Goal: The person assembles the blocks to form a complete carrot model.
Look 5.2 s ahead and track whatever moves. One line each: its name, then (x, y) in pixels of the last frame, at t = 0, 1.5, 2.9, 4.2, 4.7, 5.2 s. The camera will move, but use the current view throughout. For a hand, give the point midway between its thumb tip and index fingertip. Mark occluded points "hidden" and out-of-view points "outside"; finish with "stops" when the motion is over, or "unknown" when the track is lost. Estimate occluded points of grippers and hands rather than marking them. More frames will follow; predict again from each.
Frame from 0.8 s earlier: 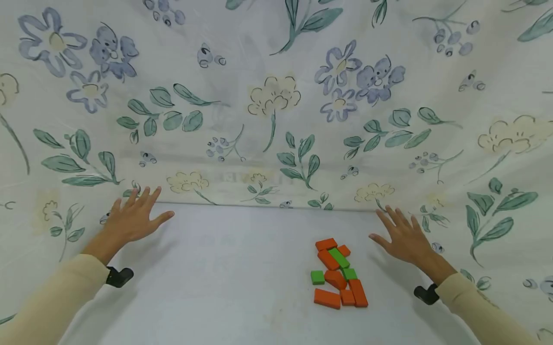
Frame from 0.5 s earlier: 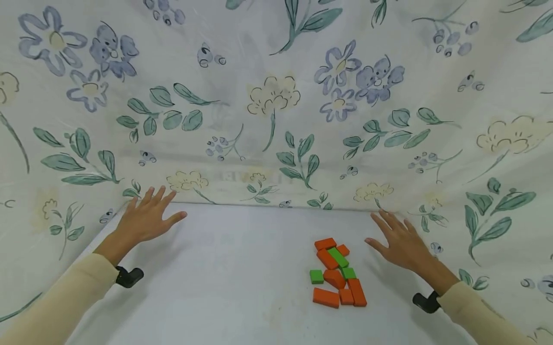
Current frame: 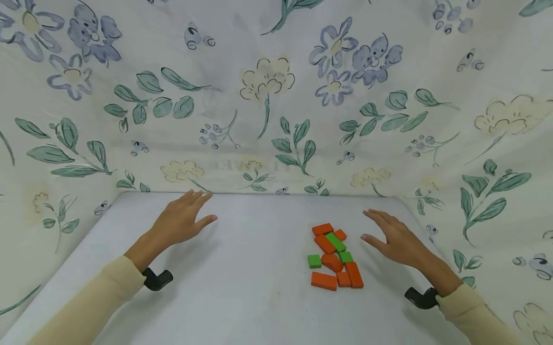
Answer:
orange rectangular block: (324, 281) (328, 283) (330, 293) (259, 237) (227, 228) (228, 240)
left hand: (208, 207) (321, 280) (328, 298) (255, 241) (221, 230) (221, 240)
right hand: (359, 226) (349, 276) stops

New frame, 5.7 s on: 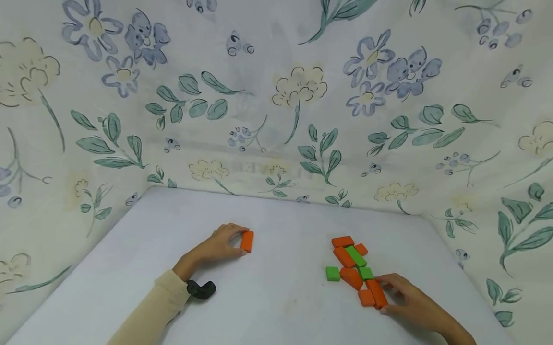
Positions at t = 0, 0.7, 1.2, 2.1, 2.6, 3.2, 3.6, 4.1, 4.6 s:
orange rectangular block: (377, 293) (382, 282) (361, 262) (272, 234) (258, 242) stops
right hand: (371, 294) (375, 283) (352, 263) (265, 236) (251, 243) (252, 242) (253, 242) (256, 240) (310, 241)

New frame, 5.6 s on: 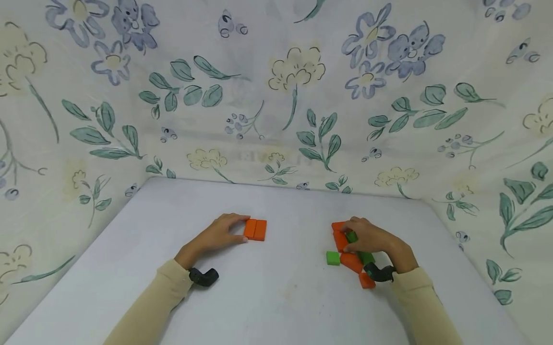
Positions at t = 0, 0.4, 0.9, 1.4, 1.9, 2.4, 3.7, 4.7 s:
orange rectangular block: (341, 241) (341, 241) (340, 240) (326, 219) (293, 215) (276, 225) (271, 230) (271, 230)
right hand: (336, 244) (335, 243) (333, 243) (319, 220) (287, 216) (269, 226) (265, 231) (265, 231)

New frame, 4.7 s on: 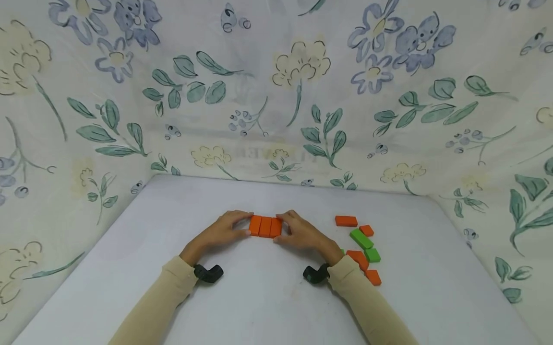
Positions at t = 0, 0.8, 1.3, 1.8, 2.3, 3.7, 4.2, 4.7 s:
small orange square block: (374, 277) (374, 277) (372, 277) (372, 277) (372, 279) (300, 245) (274, 238) (262, 237)
right hand: (269, 228) (351, 238) (369, 276) (368, 278) (369, 280) (298, 246) (271, 239) (260, 240)

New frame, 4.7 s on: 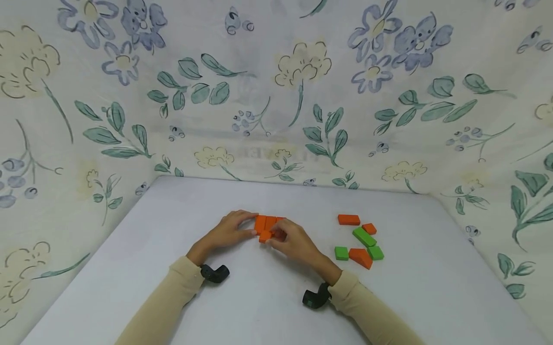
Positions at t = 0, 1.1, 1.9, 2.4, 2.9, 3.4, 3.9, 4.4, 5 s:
right hand: (263, 238) (262, 240) (261, 241) (261, 240) (279, 227) (340, 210) (365, 220) (365, 223) (368, 229)

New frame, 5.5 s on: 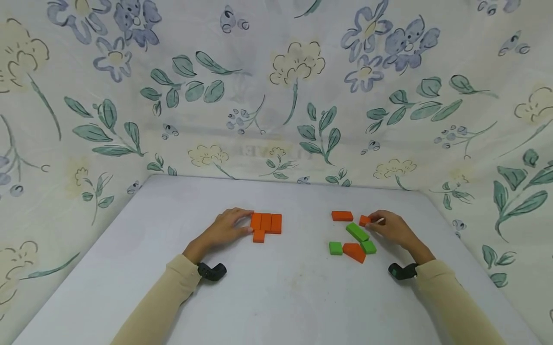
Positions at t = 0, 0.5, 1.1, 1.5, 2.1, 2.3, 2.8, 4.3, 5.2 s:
small orange square block: (365, 220) (365, 217) (347, 212) (328, 213) (296, 219) (287, 222) (276, 228) (269, 235) (270, 236)
right hand: (362, 223) (362, 220) (345, 215) (327, 215) (293, 220) (284, 223) (274, 229) (266, 238) (267, 239)

